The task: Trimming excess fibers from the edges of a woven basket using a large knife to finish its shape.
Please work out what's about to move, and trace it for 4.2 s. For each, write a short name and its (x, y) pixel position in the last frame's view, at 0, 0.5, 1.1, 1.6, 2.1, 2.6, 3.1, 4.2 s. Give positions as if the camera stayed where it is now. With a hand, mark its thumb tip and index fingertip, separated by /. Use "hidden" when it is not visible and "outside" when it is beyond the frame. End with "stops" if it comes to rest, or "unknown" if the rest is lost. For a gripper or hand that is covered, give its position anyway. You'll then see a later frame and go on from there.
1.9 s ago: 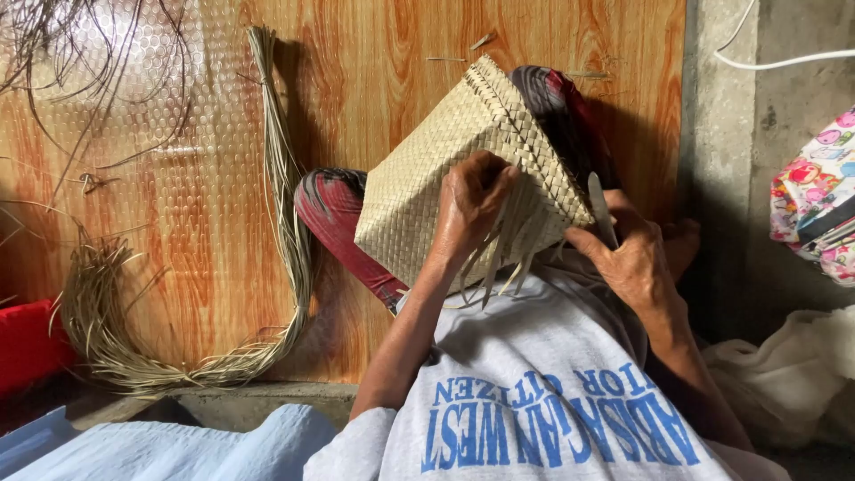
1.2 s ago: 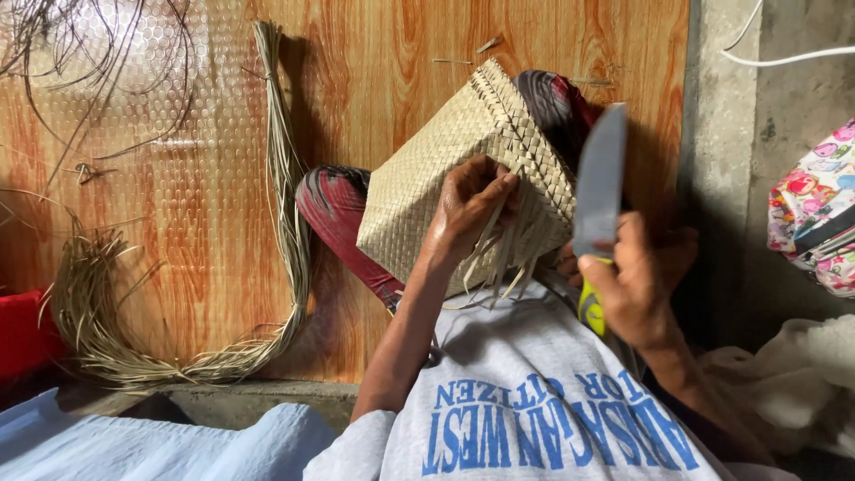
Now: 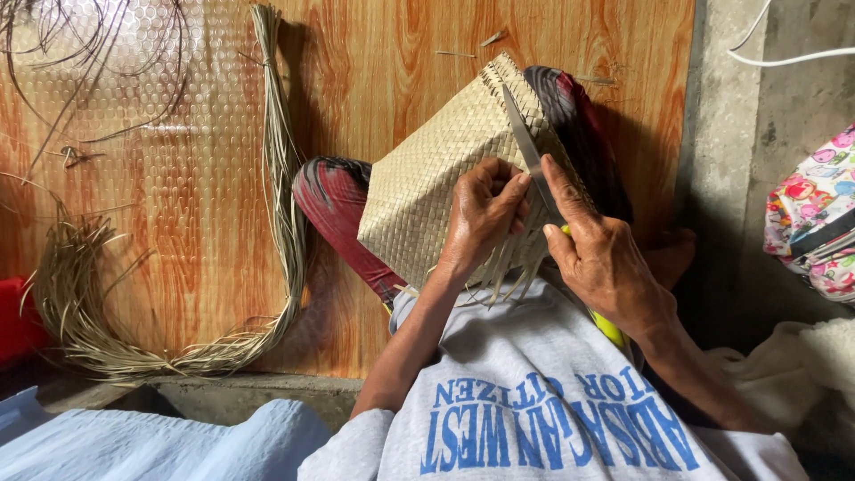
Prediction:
woven straw basket: (461, 180) (461, 181) (473, 180) (496, 174) (475, 161) (462, 171) stops
large knife with yellow-green handle: (552, 207) (550, 204) (559, 206) (571, 223) (600, 173) (582, 204) (580, 217) (547, 204)
bunch of short straw trimmings: hidden hidden hidden (489, 224) (467, 267) hidden hidden hidden
left hand: (526, 174)/(526, 184) (523, 173)/(523, 186) (533, 179)/(531, 190) (491, 154)/(493, 161) (519, 185)/(508, 187) (520, 190)/(507, 190) (520, 186)/(515, 192) (530, 186)/(530, 199)
right hand: (555, 234)/(550, 158) (551, 233)/(548, 157) (564, 244)/(563, 172) (571, 268)/(579, 193) (577, 182)/(581, 164) (566, 225)/(565, 201) (568, 237)/(571, 213) (545, 226)/(551, 208)

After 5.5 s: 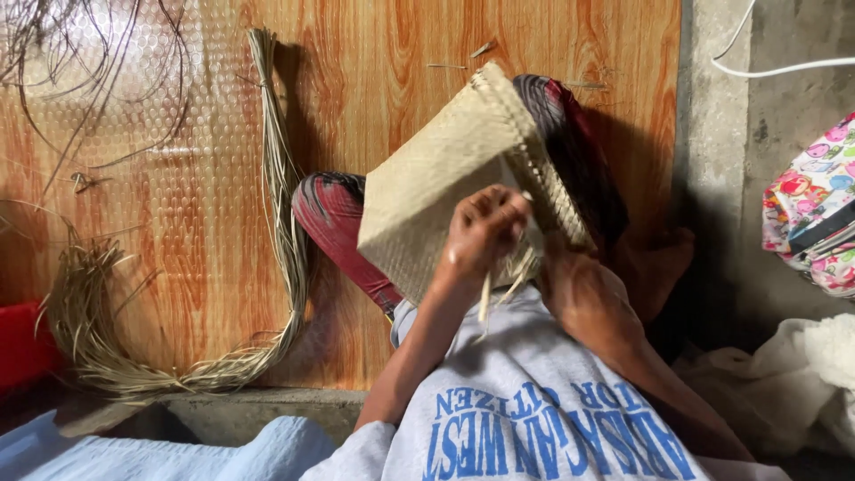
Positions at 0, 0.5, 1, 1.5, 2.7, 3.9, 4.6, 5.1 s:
woven straw basket: (468, 184) (454, 172) (453, 179) (443, 183) stops
large knife with yellow-green handle: (537, 234) (608, 182) (575, 203) (568, 219) (572, 230) (573, 219) (525, 218) (526, 218)
bunch of short straw trimmings: (488, 283) (491, 272) (449, 275) (424, 264) (462, 273) (468, 286) (477, 287) (478, 286)
left hand: (525, 201)/(519, 212) (491, 199)/(497, 206) (456, 186)/(469, 197) (500, 206)/(480, 202) (493, 200)/(494, 207) (510, 210)/(504, 209) (514, 210)/(511, 211) (509, 203)/(510, 215)
right hand: (554, 262)/(560, 252) (568, 196)/(596, 185) (564, 229)/(567, 196) (536, 237)/(544, 218) (539, 240)/(546, 228) (561, 235)/(585, 225) (529, 229)/(536, 236) (527, 232)/(537, 238)

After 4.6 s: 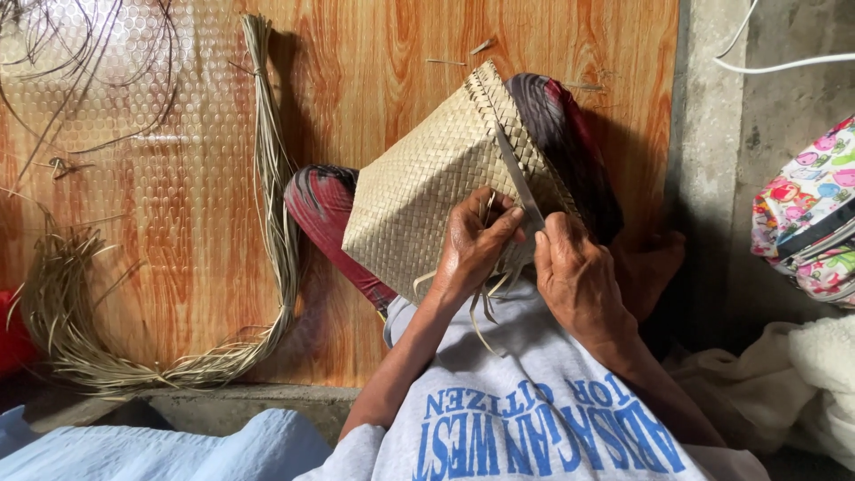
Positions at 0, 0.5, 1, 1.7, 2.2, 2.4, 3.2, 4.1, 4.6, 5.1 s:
woven straw basket: (452, 184) (452, 184) (454, 185) (462, 185) (482, 183) (479, 182) (454, 184) (450, 185) stops
large knife with yellow-green handle: (534, 220) (536, 220) (538, 221) (546, 228) (554, 246) (627, 230) (579, 219) (574, 222) stops
bunch of short straw trimmings: (484, 287) (485, 287) (490, 287) (500, 287) (484, 258) (481, 266) (439, 260) (432, 257) (432, 260) (476, 288)
left hand: (524, 212)/(520, 212) (520, 204)/(521, 216) (521, 208)/(524, 219) (523, 208)/(524, 214) (485, 189)/(491, 203) (482, 191)/(486, 206) (524, 238)/(508, 230) (511, 230)/(506, 222) (504, 232)/(498, 220) (506, 219)/(502, 230)
right hand: (538, 231)/(545, 239) (536, 234)/(545, 241) (535, 237)/(545, 241) (547, 253)/(558, 257) (555, 273)/(570, 269) (594, 233)/(648, 232) (556, 235)/(562, 209) (547, 235)/(553, 209) stops

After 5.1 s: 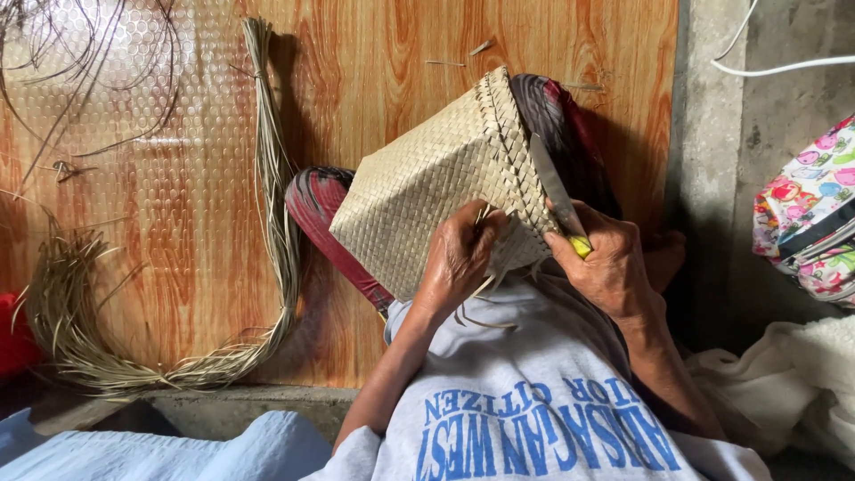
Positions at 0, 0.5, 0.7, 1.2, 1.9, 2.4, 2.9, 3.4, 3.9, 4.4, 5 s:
woven straw basket: (445, 184) (448, 183) (451, 182) (452, 184) (460, 186) (488, 179) (467, 177) (453, 180) (452, 180) (453, 185) (458, 183)
large knife with yellow-green handle: (568, 220) (566, 224) (540, 226) (540, 222) (542, 218) (556, 247) (602, 210) (584, 218) (583, 224) stops
bunch of short straw trimmings: (474, 287) (489, 277) (491, 276) (494, 281) (516, 282) (475, 249) (479, 275) (486, 288) (468, 288) (477, 284) (506, 274)
left hand: (505, 217)/(500, 229) (519, 212)/(515, 221) (520, 212)/(517, 218) (522, 211)/(522, 220) (528, 209)/(533, 223) (475, 164)/(483, 182) (495, 208)/(489, 216) (503, 228)/(503, 213) (511, 228)/(503, 240) (515, 199)/(506, 235) (529, 213)/(532, 222)
right hand: (545, 233)/(545, 207) (555, 248)/(564, 247) (541, 251)/(548, 256) (542, 246)/(552, 251) (540, 238)/(550, 245) (561, 269)/(576, 273) (570, 224)/(597, 220) (560, 233)/(566, 204) (557, 239)/(564, 209) (557, 244)/(563, 216) (572, 245)/(582, 260)

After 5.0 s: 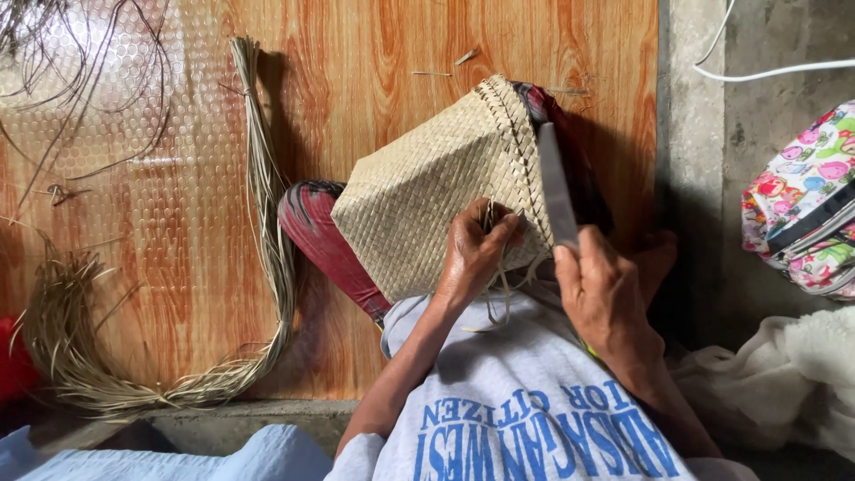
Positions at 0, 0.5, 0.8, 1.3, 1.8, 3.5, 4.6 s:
woven straw basket: (445, 190) (446, 189) (446, 190) (446, 190) (470, 186) (425, 194) (401, 188)
large knife with yellow-green handle: (564, 230) (538, 226) (537, 226) (536, 226) (541, 256) (511, 256) (515, 250)
bunch of short straw trimmings: (496, 278) (499, 282) (500, 283) (501, 283) (458, 284) (548, 88) hidden
left hand: (515, 217)/(519, 225) (519, 217)/(522, 225) (520, 219)/(522, 228) (519, 216)/(521, 227) (469, 190)/(471, 200) outside/(560, 17) (552, 144)/(604, 110)
right hand: (558, 247)/(569, 261) (536, 243)/(547, 249) (537, 241)/(550, 252) (533, 243)/(550, 254) (545, 273)/(560, 283) (499, 273)/(500, 254) (493, 266)/(500, 258)

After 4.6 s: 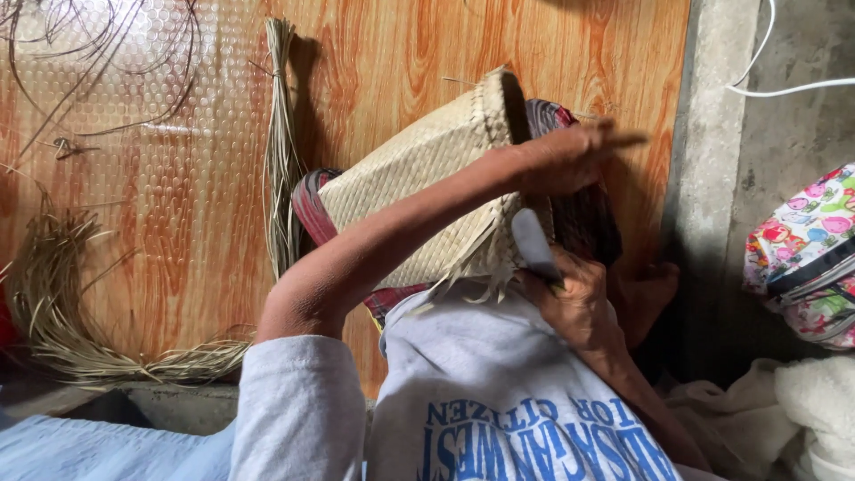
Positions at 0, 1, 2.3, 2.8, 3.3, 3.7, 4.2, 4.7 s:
woven straw basket: (434, 184) (464, 195) (464, 202) (466, 203) (467, 194) stops
large knife with yellow-green handle: (540, 259) (588, 247) stops
left hand: (581, 161)/(638, 134) (394, 215)/(384, 201) (395, 289)/(349, 282) (428, 340)/(425, 320) (508, 228)/(508, 228) (531, 241)/(522, 236) (530, 244)/(527, 229) (529, 226)/(525, 230)
right hand: (515, 272)/(524, 266) (557, 258)/(567, 259) (562, 253)/(579, 267) (566, 255)/(577, 255) (565, 255)/(577, 256) (562, 255)/(576, 255) (567, 255)/(580, 255) (567, 258)/(581, 261)

